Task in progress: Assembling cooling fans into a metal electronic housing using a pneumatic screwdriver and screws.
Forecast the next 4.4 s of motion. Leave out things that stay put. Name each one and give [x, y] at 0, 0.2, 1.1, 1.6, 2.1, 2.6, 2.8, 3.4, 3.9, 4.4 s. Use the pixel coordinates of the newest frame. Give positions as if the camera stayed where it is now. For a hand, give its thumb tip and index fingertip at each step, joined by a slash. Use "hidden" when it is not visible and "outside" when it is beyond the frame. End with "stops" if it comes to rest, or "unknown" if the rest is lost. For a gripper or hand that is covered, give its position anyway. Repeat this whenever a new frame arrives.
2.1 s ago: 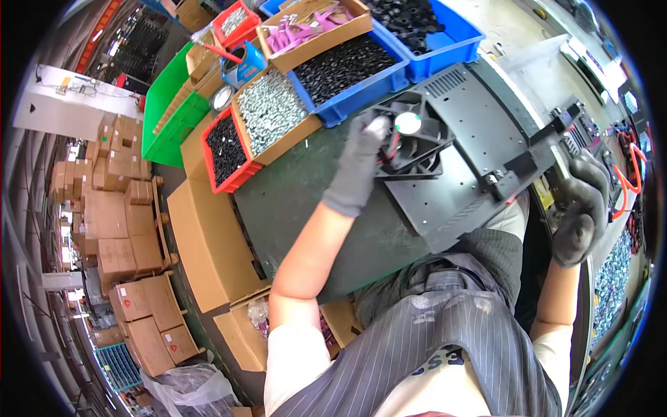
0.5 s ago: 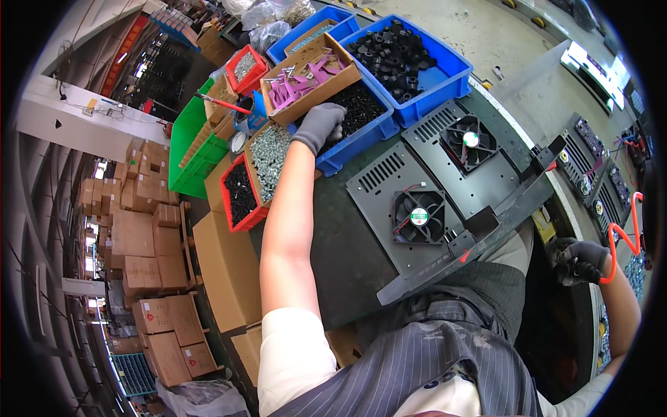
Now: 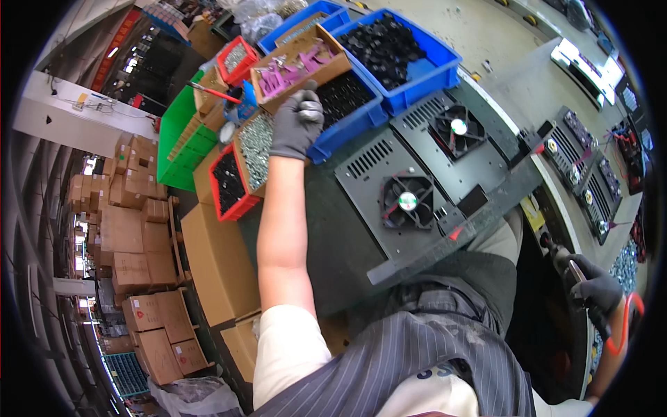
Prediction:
black cooling fan: [459, 128] [459, 128] [459, 128] [459, 128] [459, 128] [459, 128] [459, 128] [453, 124] [485, 180] [497, 178]
pneumatic screwdriver: [578, 281] [542, 267] [510, 305] [514, 302] [508, 299] [550, 251] [554, 240] [553, 238] [566, 247] [568, 242]
handful of small black screws: [311, 104] [300, 153] [470, 246] [480, 248] [475, 246] hidden hidden hidden hidden hidden
left hand: [301, 91]/[312, 84] [289, 139]/[303, 130] [471, 229]/[489, 234] [482, 231]/[494, 238] [479, 230]/[489, 236] [427, 309]/[427, 307] [374, 273]/[372, 265] [442, 149]/[438, 143] [499, 166]/[493, 178] [508, 162]/[502, 174]
right hand: [579, 295]/[569, 263] [545, 316]/[545, 271] [516, 339]/[502, 299] [522, 336]/[503, 300] [517, 330]/[497, 296] [555, 286]/[543, 248] [559, 274]/[547, 242] [563, 269]/[547, 237] [576, 274]/[552, 245] [574, 273]/[559, 246]

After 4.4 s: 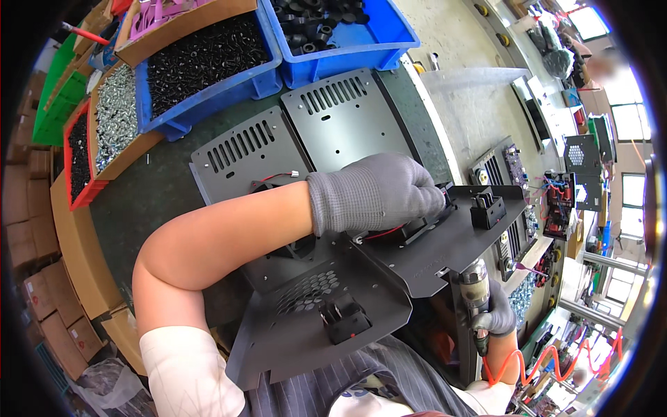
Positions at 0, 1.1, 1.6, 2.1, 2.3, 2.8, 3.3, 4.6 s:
black cooling fan: [417, 222] [402, 214] hidden hidden hidden hidden hidden hidden
pneumatic screwdriver: [475, 290] [443, 316] [435, 311] [432, 318] [450, 331] [409, 313] [409, 311] [422, 327]
handful of small black screws: hidden [372, 176] [409, 205] hidden hidden hidden hidden [399, 220]
left hand: [436, 201]/[420, 206] [389, 156]/[404, 148] [433, 191]/[422, 197] [442, 221]/[435, 210] [368, 221]/[378, 195] [338, 213]/[346, 192] [347, 199]/[352, 181] [409, 187]/[427, 192]
right hand: [477, 329]/[463, 286] [450, 375]/[425, 301] [432, 367]/[413, 297] [431, 379]/[421, 301] [446, 384]/[438, 314] [405, 352]/[400, 305] [407, 350]/[397, 308] [413, 378]/[410, 305]

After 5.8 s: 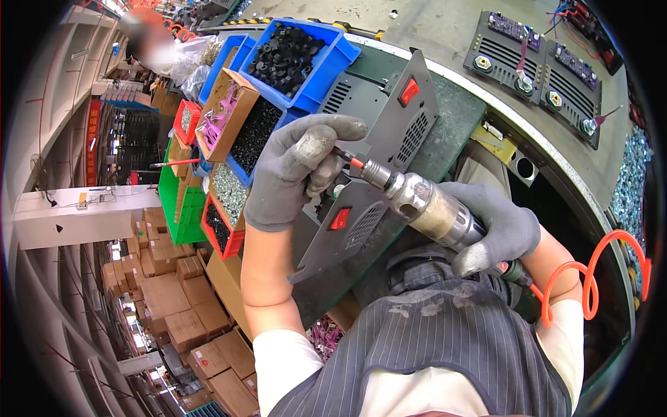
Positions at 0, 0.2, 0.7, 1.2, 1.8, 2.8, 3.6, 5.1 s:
pneumatic screwdriver: [438, 215] [431, 207] [482, 223] [470, 218] [469, 211] [479, 206] [464, 203] [500, 176]
handful of small black screws: [333, 152] [329, 133] hidden hidden hidden [342, 129] [360, 133] hidden
left hand: [316, 125]/[353, 126] [313, 109]/[358, 111] [375, 140]/[380, 137] [381, 175]/[393, 158] [384, 175]/[394, 160] [327, 108]/[349, 101] [357, 121]/[373, 121] [367, 106]/[377, 104]
right hand: [450, 273]/[420, 209] [446, 273]/[425, 198] [487, 270]/[476, 217] [475, 253]/[469, 216] [471, 243]/[467, 211] [496, 271]/[472, 196] [486, 267]/[451, 194] [502, 207]/[492, 173]

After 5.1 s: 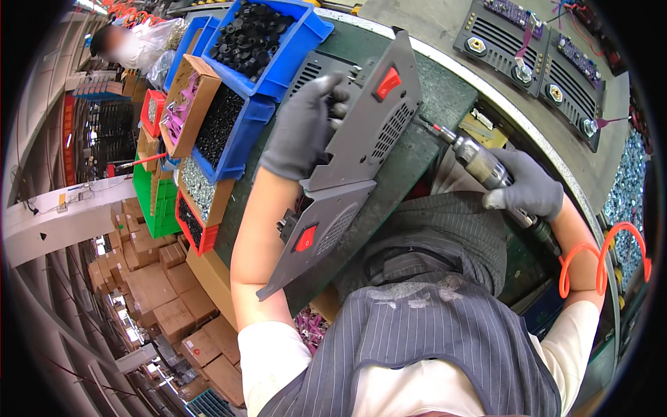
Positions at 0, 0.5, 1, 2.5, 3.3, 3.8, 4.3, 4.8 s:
black cooling fan: [314, 186] [314, 186] [314, 186] [313, 188] [331, 228] [315, 244] [306, 249] [306, 249]
pneumatic screwdriver: [490, 173] [433, 258] [390, 294] [466, 245] [491, 264] [467, 239] [420, 286] [388, 296]
handful of small black screws: hidden [260, 162] [271, 229] hidden hidden hidden [324, 250] [324, 261]
left hand: [338, 90]/[350, 86] [247, 144]/[274, 177] [246, 206]/[274, 226] [306, 203]/[309, 193] [346, 202]/[363, 204] [326, 196]/[346, 193] [310, 246]/[323, 233] [313, 258]/[317, 232]
right hand: [491, 211]/[480, 167] [457, 334]/[426, 249] [402, 362]/[384, 270] [469, 304]/[466, 234] [485, 314]/[490, 245] [467, 299]/[469, 224] [428, 325]/[422, 278] [390, 336]/[387, 284]

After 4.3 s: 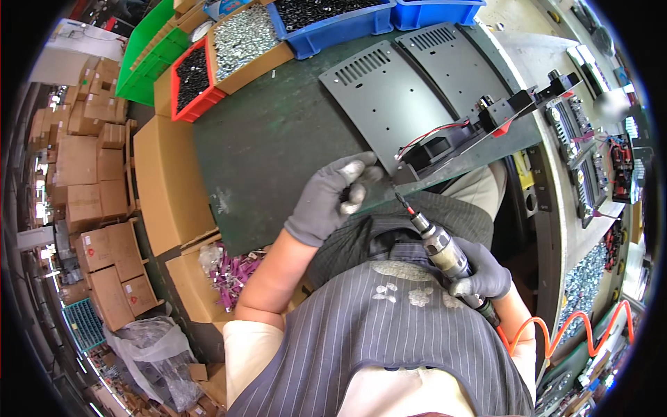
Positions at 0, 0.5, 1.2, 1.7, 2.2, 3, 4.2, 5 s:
gray metal housing with red switch: [409, 127] [409, 127] [409, 127] [409, 127] [410, 121] [425, 119] stops
pneumatic screwdriver: [448, 256] [428, 251] [431, 263] [462, 251] [447, 242] [448, 244] [418, 254] [464, 254]
handful of small black screws: [365, 175] [364, 186] [370, 207] hidden hidden [305, 135] [360, 189] [356, 161]
left hand: [355, 163]/[374, 158] [359, 176]/[374, 152] [365, 203]/[380, 171] [401, 187]/[390, 164] [391, 174]/[387, 161] [303, 129]/[314, 110] [350, 174]/[364, 152] [393, 132]/[407, 131]
right hand: [457, 294]/[439, 253] [429, 294]/[415, 242] [440, 308]/[420, 258] [463, 285]/[452, 246] [447, 275]/[437, 237] [444, 276]/[435, 239] [420, 300]/[407, 250] [460, 303]/[456, 247]

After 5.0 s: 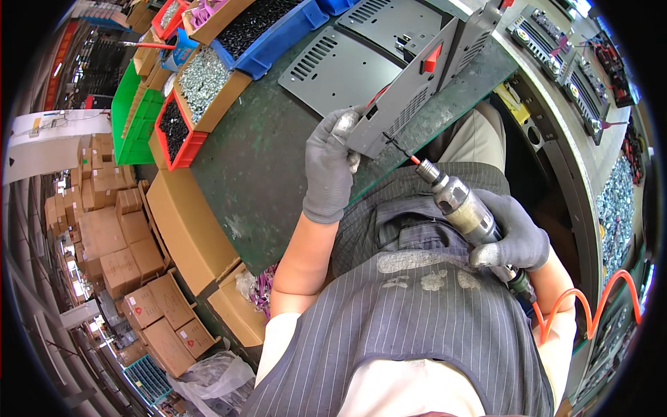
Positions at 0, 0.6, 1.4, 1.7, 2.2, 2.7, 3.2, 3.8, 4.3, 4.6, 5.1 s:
gray metal housing with red switch: [375, 92] [375, 92] [375, 92] [375, 92] [375, 92] [359, 99] [356, 107] [353, 107] [353, 107] [353, 107] [271, 111]
pneumatic screwdriver: [466, 214] [463, 200] [489, 219] [506, 210] [513, 193] [503, 148] [500, 132] [536, 165] [566, 165] [572, 141] [572, 141]
handful of small black screws: [334, 155] [327, 138] [392, 177] [403, 169] [408, 160] hidden hidden hidden hidden hidden hidden
left hand: [348, 116]/[366, 110] [312, 124]/[326, 108] [379, 175]/[390, 161] [398, 156]/[418, 166] [420, 165]/[423, 170] [373, 102]/[374, 84] [382, 72]/[384, 71] [293, 34]/[262, 16] [289, 52]/[258, 23] [311, 106]/[302, 77] [207, 149]/[215, 117]
right hand: [473, 267]/[459, 208] [470, 259]/[455, 201] [486, 275]/[464, 226] [490, 270]/[466, 224] [494, 256]/[470, 215] [486, 205]/[466, 168] [487, 201]/[467, 164] [528, 221]/[512, 191] [555, 162]/[548, 173] [564, 166]/[551, 163] [522, 52]/[508, 33]

